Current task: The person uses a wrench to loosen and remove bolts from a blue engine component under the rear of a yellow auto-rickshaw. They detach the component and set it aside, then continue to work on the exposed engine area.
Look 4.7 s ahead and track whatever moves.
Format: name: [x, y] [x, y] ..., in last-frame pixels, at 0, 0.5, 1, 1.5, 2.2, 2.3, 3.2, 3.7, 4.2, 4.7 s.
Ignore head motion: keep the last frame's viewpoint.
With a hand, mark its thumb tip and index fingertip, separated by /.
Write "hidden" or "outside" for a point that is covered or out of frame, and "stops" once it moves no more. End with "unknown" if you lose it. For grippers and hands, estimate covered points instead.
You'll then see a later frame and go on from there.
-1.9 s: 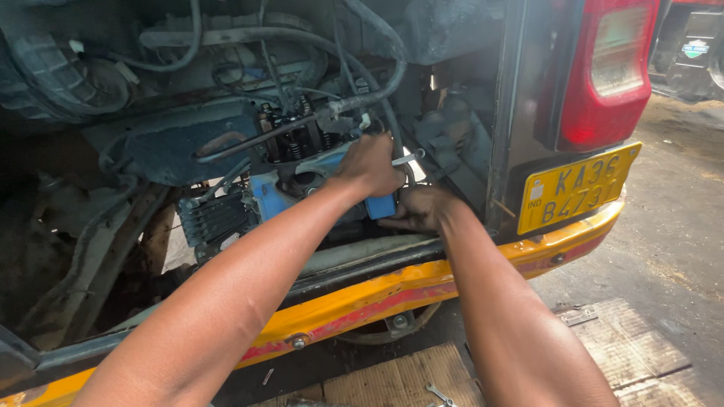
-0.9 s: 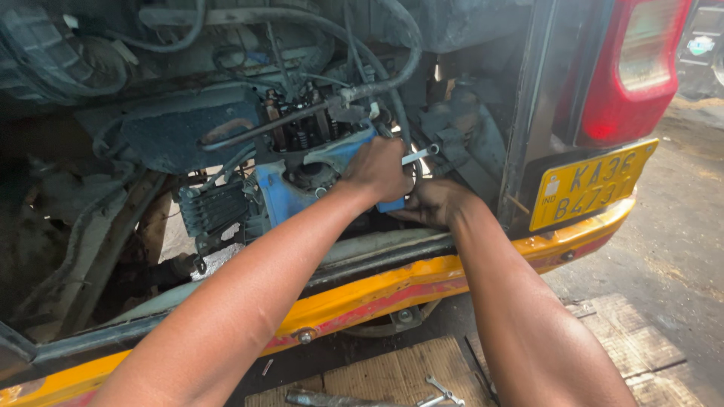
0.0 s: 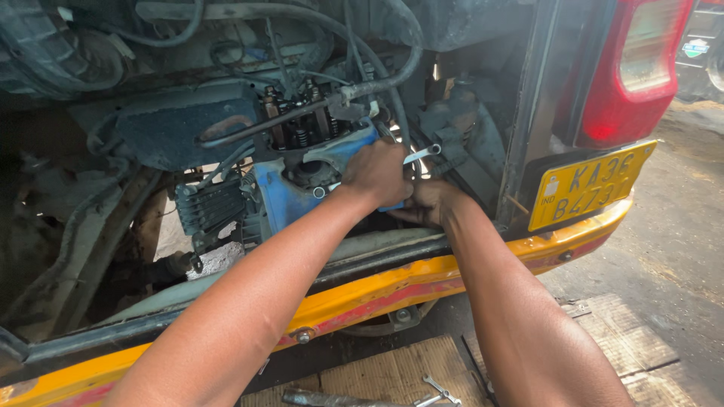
silver ring wrench: [378, 171] [387, 171] [392, 176] [446, 138] [438, 205] [441, 204] [441, 202] [441, 187] [452, 152] [453, 146]
left hand: [403, 188]/[401, 168] [405, 188]/[400, 167] [409, 165]/[410, 158] [431, 127]/[430, 133] [386, 217]/[405, 209] [388, 213]/[402, 208] [399, 214]/[395, 213] [402, 212]/[398, 211] [400, 207]/[403, 201] [402, 208]/[400, 198]
right hand: [392, 187]/[391, 186] [394, 189]/[392, 186] [416, 192]/[411, 195] [434, 142]/[426, 144] [442, 178]/[438, 179] [446, 181]/[438, 181] [450, 173]/[439, 175] [458, 159]/[449, 164] [455, 132]/[450, 150] [447, 128]/[435, 150]

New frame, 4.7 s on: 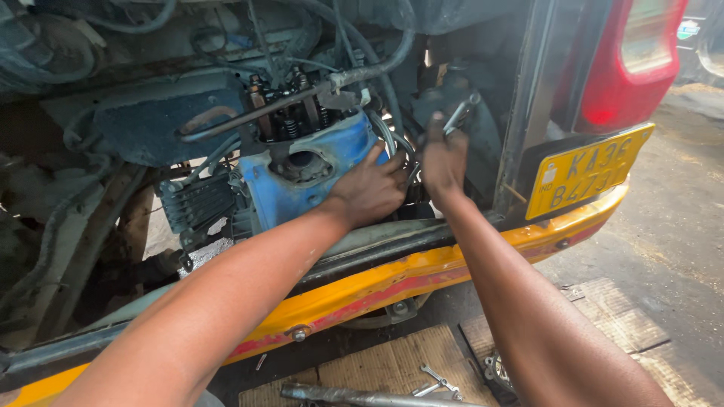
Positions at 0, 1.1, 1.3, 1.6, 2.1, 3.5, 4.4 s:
silver ring wrench: [443, 133] [431, 189] [436, 178] [439, 131] [451, 144] [455, 153] [434, 121]
left hand: [392, 198]/[391, 189] [390, 197]/[387, 194] [391, 196]/[390, 191] [391, 197]/[389, 193] [391, 196]/[385, 194] [387, 201]/[401, 182] [382, 201]/[409, 166]
right hand: [438, 114]/[426, 138] [454, 161]/[443, 165] [452, 159]/[445, 163] [432, 128]/[436, 126] [445, 139]/[451, 137] [447, 143]/[452, 146] [418, 125]/[425, 131]

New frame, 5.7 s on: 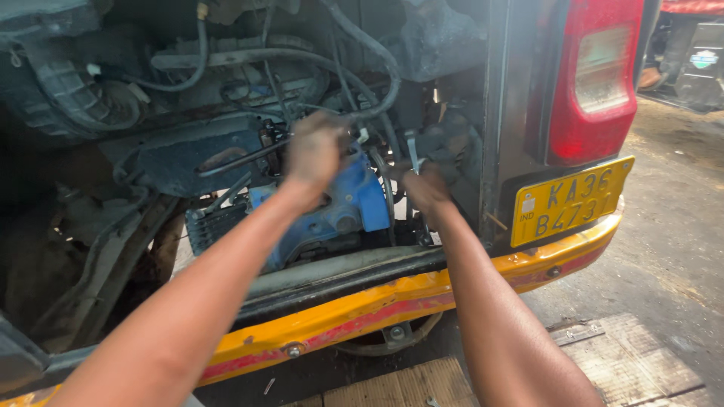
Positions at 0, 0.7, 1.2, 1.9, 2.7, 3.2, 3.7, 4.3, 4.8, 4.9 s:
silver ring wrench: [414, 167] [368, 191] [380, 179] [362, 161] [338, 152] [125, 270] outside outside [286, 182] [327, 159]
blue metal engine cover: [328, 210] [313, 211] [318, 207] [280, 191] [230, 197] outside outside outside hidden hidden
small metal bolt: hidden hidden hidden hidden hidden hidden hidden hidden [177, 253] [205, 235]
left hand: [339, 132]/[348, 136] [267, 217]/[260, 226] [267, 211]/[272, 217] [219, 175]/[230, 200] [157, 171]/[172, 198] outside outside outside [191, 229]/[190, 216] [218, 206]/[217, 194]
right hand: [387, 171]/[408, 173] [351, 229]/[376, 197] [358, 219]/[386, 193] [332, 195]/[364, 165] [301, 187]/[343, 173] [87, 321]/[146, 276] outside outside [250, 171]/[269, 183] [300, 135]/[308, 154]

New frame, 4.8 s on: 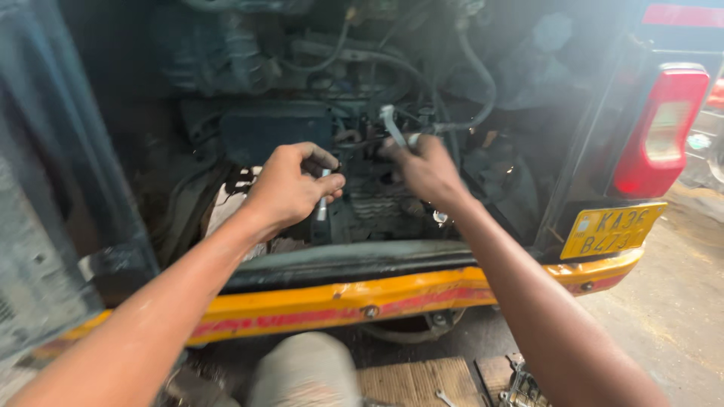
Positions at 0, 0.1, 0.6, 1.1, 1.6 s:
silver ring wrench: [409, 158] [440, 147] [471, 134] [472, 153] [464, 156]
small metal bolt: [324, 197] [343, 187] hidden hidden hidden
left hand: [343, 179]/[338, 169] [363, 165]/[358, 156] [383, 150]/[394, 143] [373, 127]/[357, 138] [380, 142]/[359, 137]
right hand: [387, 142]/[389, 157] [426, 122]/[421, 140] [458, 116]/[453, 135] [454, 116]/[456, 133] [453, 117]/[449, 128]

